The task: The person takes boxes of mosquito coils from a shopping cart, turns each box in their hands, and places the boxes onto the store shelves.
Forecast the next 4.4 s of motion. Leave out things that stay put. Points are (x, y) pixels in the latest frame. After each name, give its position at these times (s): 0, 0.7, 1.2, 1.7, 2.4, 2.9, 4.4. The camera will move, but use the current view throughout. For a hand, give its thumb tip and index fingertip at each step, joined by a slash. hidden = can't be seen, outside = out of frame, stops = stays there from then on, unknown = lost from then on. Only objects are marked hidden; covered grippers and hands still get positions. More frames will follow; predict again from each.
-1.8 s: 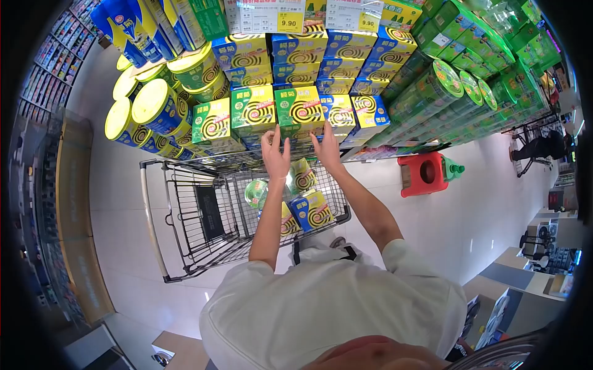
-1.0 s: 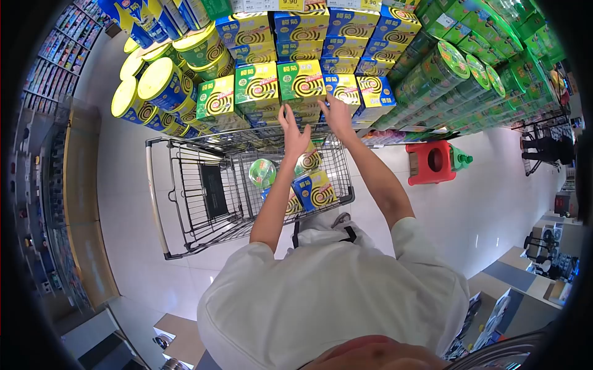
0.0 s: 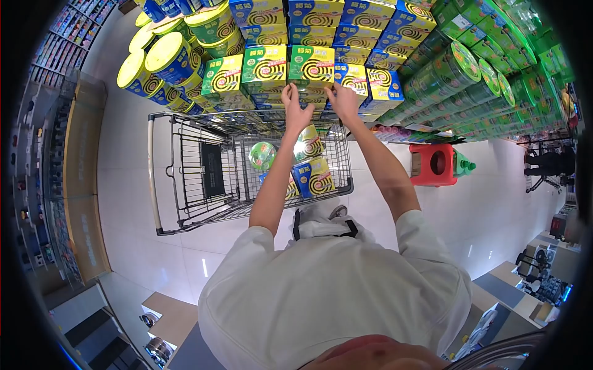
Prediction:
blue and yellow mosquito coil box: (314, 178) (314, 178) (314, 178) (314, 178) (312, 176) (319, 169) (520, 173)
left hand: (312, 103)/(290, 83) (297, 122)/(283, 106) (285, 160)/(278, 150) (278, 164)/(272, 157) (306, 182)/(297, 178) (311, 173)/(304, 167) (489, 195)/(505, 147)
right hand: (325, 89)/(332, 87) (334, 88)/(326, 82) (500, 220)/(477, 198) (463, 214)/(428, 191) (324, 173)/(334, 166) (328, 179)/(333, 169) (513, 205)/(524, 185)

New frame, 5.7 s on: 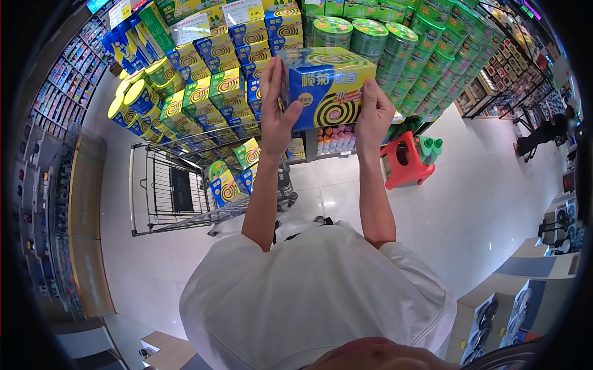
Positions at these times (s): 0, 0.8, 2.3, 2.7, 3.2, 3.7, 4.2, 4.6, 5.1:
blue and yellow mosquito coil box: (327, 89) (330, 104) (329, 99) (293, 100) (288, 111) (294, 111) (272, 124) (283, 121) (291, 100)
left hand: (303, 101)/(278, 59) (334, 135)/(293, 91) (311, 117)/(286, 83) (247, 116)/(263, 95) (232, 133)/(258, 103) (238, 133)/(262, 108) (258, 125)/(279, 104) (268, 117)/(291, 98) (252, 107)/(276, 87)
right hand: (371, 82)/(355, 81) (375, 94)/(356, 88) (374, 93)/(353, 89) (318, 127)/(329, 97) (277, 161)/(275, 132) (280, 172)/(268, 161) (247, 206)/(233, 185) (246, 206)/(235, 177) (273, 154)/(276, 114)

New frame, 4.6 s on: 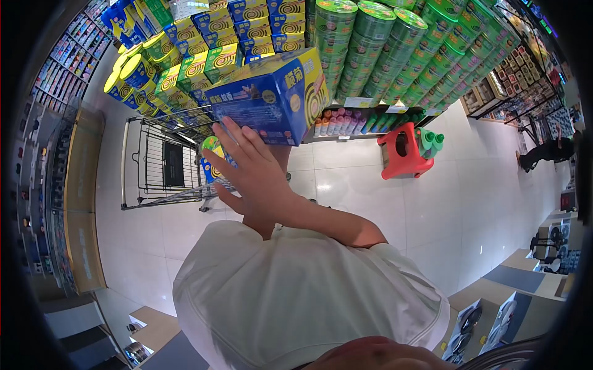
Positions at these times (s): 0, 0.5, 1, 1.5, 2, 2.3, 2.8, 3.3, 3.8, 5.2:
blue and yellow mosquito coil box: (269, 97) (276, 74) (234, 53) (236, 37) (247, 55) (249, 59) (251, 57) (250, 50) stops
blue and yellow mosquito coil box: (211, 169) (211, 169) (211, 169) (211, 169) (211, 169) (211, 169) (211, 169) (211, 169) (211, 169) (221, 109)
left hand: (253, 93)/(280, 74) (238, 82)/(265, 62) (207, 67)/(220, 53) (224, 56)/(215, 39) (241, 74)/(229, 57) (245, 79)/(235, 63) (244, 75)/(235, 65) (246, 74)/(237, 64) (224, 115)/(222, 108) (217, 124)/(217, 114)
right hand: (220, 185)/(208, 154) (248, 131)/(251, 88) (244, 68)/(261, 30) (258, 48)/(261, 21) (264, 69)/(267, 50) (266, 74)/(271, 57) (263, 69)/(274, 60) (262, 62)/(274, 55) (262, 90)/(267, 86) (236, 124)/(241, 100)

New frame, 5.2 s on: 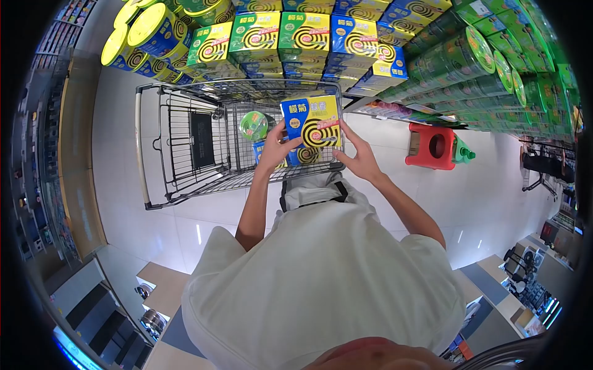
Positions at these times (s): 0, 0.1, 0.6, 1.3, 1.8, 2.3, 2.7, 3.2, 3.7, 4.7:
blue and yellow mosquito coil box: (311, 123) (323, 119) (392, 110) (475, 171) (482, 204) (494, 215) (497, 209) (500, 202) (489, 219) (482, 233)
left hand: (301, 140)/(297, 120) (312, 139)/(305, 114) (369, 141)/(356, 95) (439, 196)/(443, 134) (448, 222)/(452, 177) (463, 234)/(462, 190) (465, 228)/(461, 180) (461, 212)/(461, 169) (463, 224)/(465, 178) (461, 242)/(465, 191)
right hand: (334, 152)/(342, 119) (345, 149)/(355, 116) (401, 144)/(419, 116) (468, 193)/(487, 163) (471, 219)/(489, 192) (481, 227)/(497, 202) (483, 224)/(498, 200) (489, 224)/(503, 202) (493, 227)/(501, 205) (495, 235)/(499, 209)

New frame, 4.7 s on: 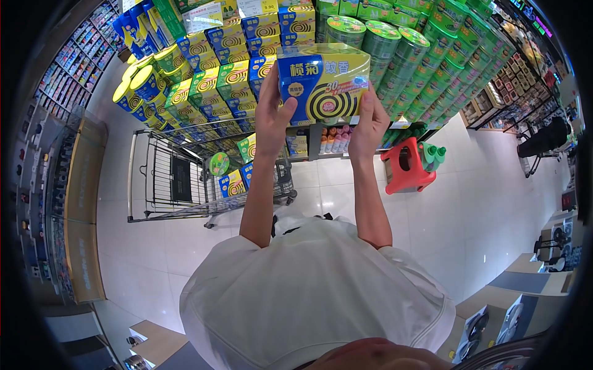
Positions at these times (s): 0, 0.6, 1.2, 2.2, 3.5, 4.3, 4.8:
blue and yellow mosquito coil box: (323, 85) (339, 87) (343, 92) (348, 89) (305, 96) stops
left hand: (296, 97)/(278, 67) (340, 123)/(305, 66) (360, 131)/(349, 88) (350, 122)/(327, 78) (255, 106)/(274, 90) (255, 105)/(272, 93) (255, 107)/(264, 94)
right hand: (370, 93)/(363, 77) (388, 95)/(375, 83) (388, 99)/(372, 87) (395, 101)/(384, 88) (293, 131)/(354, 82) (285, 146)/(345, 90) (326, 111)/(351, 78)

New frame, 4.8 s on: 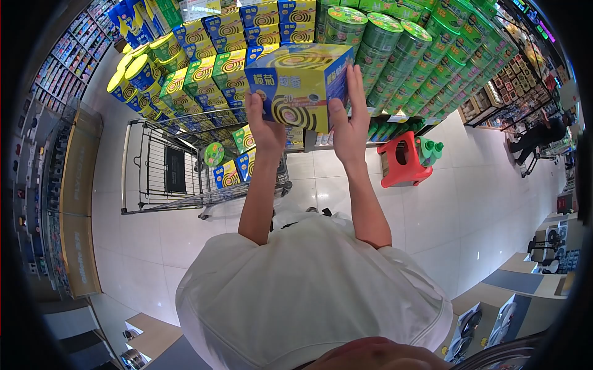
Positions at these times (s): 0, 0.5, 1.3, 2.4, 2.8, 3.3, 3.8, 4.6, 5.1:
blue and yellow mosquito coil box: (299, 86) (305, 85) (309, 81) (301, 71) (301, 64) (300, 57) stops
left hand: (251, 96)/(261, 82) (260, 95)/(263, 90) (291, 102)/(275, 71) (291, 81)/(283, 67) (290, 74)/(281, 68) (283, 70)/(276, 74) (261, 138)/(258, 143) (250, 165)/(243, 169) (251, 160)/(243, 162)
right hand: (326, 100)/(352, 68) (353, 81)/(338, 66) (340, 86)/(330, 73) (310, 85)/(316, 65) (308, 76)/(318, 69) (306, 71)/(318, 79) (279, 127)/(280, 133) (265, 163)/(269, 163) (259, 158)/(262, 155)

